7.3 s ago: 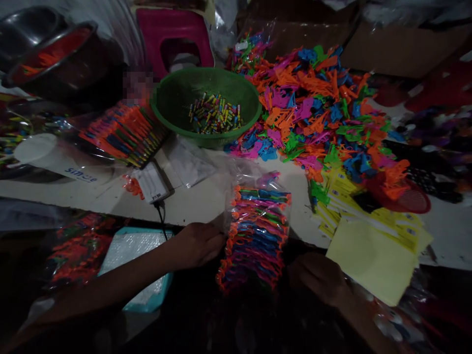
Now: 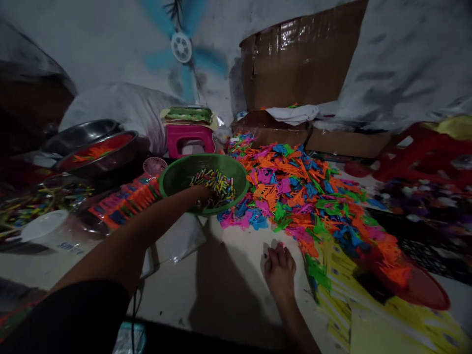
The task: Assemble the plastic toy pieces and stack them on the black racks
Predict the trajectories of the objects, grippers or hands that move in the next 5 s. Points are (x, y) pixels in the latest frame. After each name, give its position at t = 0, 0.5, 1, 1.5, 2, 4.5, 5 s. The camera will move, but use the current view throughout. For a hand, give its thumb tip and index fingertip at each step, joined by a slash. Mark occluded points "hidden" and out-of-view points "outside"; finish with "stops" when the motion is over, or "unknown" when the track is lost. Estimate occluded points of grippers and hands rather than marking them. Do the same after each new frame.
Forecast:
handful of small colorful tubes: hidden hidden (214, 180) (242, 276) (245, 267) (238, 269) (236, 265)
pink plastic toy gun: hidden hidden hidden hidden hidden (296, 232) (263, 275)
right hand: (270, 259)/(269, 249) (271, 259)/(269, 248) (270, 257)/(269, 248) (267, 260)/(257, 252) (256, 265)/(251, 261) (300, 236)/(307, 234) (257, 281)/(261, 271)

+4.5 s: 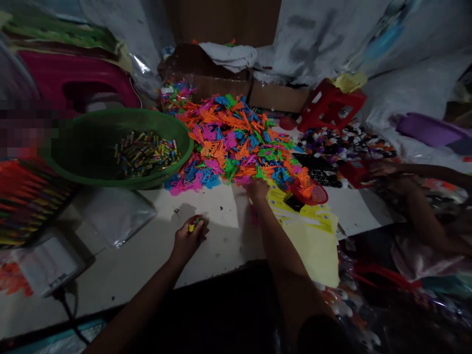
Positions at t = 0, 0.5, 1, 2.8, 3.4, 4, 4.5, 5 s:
handful of small colorful tubes: (195, 226) (192, 224) hidden hidden (198, 228) (204, 228) (190, 220) (193, 224)
pink plastic toy gun: (244, 181) (218, 223) (221, 219) (247, 216) (247, 216) (247, 216) hidden hidden
orange plastic toy gun: hidden hidden hidden (211, 222) (215, 224) (223, 219) (264, 208) (264, 208)
green plastic toy gun: hidden hidden hidden hidden hidden hidden (221, 193) (211, 220)
right hand: (247, 184)/(252, 181) (215, 229)/(217, 221) (217, 216)/(216, 220) (211, 212)/(211, 215) (216, 215)/(216, 218) (228, 208)/(228, 212) (219, 203)/(217, 200) (203, 219)/(203, 223)

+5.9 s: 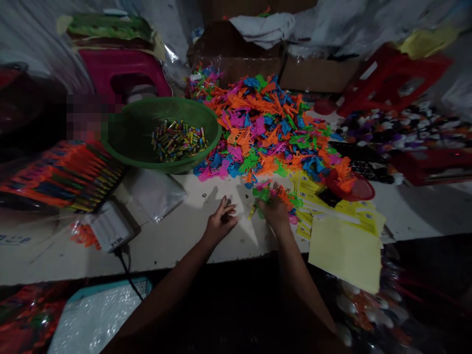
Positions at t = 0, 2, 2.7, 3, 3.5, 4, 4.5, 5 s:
green plastic toy gun: (262, 195) (287, 195) stops
handful of small colorful tubes: hidden (190, 98) (226, 204) (221, 214) (218, 216) (216, 217) (211, 225) (204, 242)
left hand: (235, 218)/(229, 198) (205, 116)/(203, 121) (228, 210)/(224, 191) (226, 220)/(224, 201) (228, 232)/(223, 202) (221, 241)/(212, 213) (213, 251)/(219, 248) (211, 250)/(212, 246)
right hand: (257, 197)/(262, 195) (224, 188)/(219, 188) (239, 195)/(234, 191) (228, 207)/(227, 198) (232, 215)/(230, 209) (248, 215)/(244, 211) (222, 242)/(212, 233) (217, 236)/(209, 232)

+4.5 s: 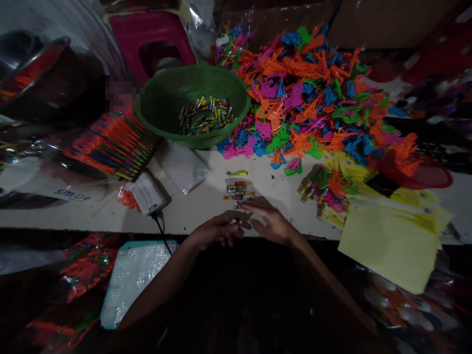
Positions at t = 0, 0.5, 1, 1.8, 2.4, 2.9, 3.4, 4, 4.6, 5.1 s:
handful of small colorful tubes: (237, 202) (229, 217) (230, 198) (235, 201) (239, 204) (243, 207) (247, 212) (251, 207) (245, 203) (249, 209)
green plastic toy gun: hidden hidden hidden hidden hidden (264, 202) (269, 202) (322, 177) stops
blue and orange toy gun: hidden hidden hidden (262, 168) (262, 168) (262, 168) (262, 168) (260, 166) (262, 179) (290, 212)
left hand: (239, 225)/(244, 224) (238, 224)/(237, 221) (233, 203)/(231, 202) (247, 201)/(245, 201) (252, 209)/(246, 199) (256, 208)/(248, 199) (257, 214)/(256, 205) (262, 207)/(255, 207) (255, 204)/(250, 199) (263, 213)/(257, 204)
right hand: (248, 218)/(238, 209) (242, 212)/(235, 208) (252, 206)/(249, 204) (262, 194)/(258, 189) (283, 195)/(283, 181) (270, 193)/(266, 192) (271, 195)/(269, 196) (274, 173)/(277, 165) (263, 192)/(258, 178) (283, 213)/(280, 216)

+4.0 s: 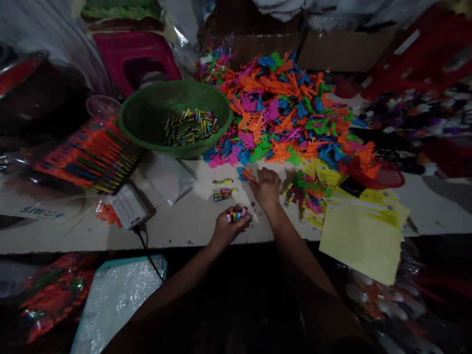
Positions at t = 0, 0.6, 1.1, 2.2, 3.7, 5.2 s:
blue and orange toy gun: (246, 174) (247, 187) (273, 217) hidden hidden hidden
left hand: (247, 214)/(241, 214) (240, 211)/(236, 206) (248, 219)/(242, 211) (242, 213)/(239, 212) (246, 215)/(236, 205) (252, 218)/(248, 213)
right hand: (258, 180)/(261, 173) (249, 199)/(244, 186) (266, 219)/(264, 222) (266, 155)/(279, 144) (250, 203)/(248, 205) (265, 201)/(260, 201)

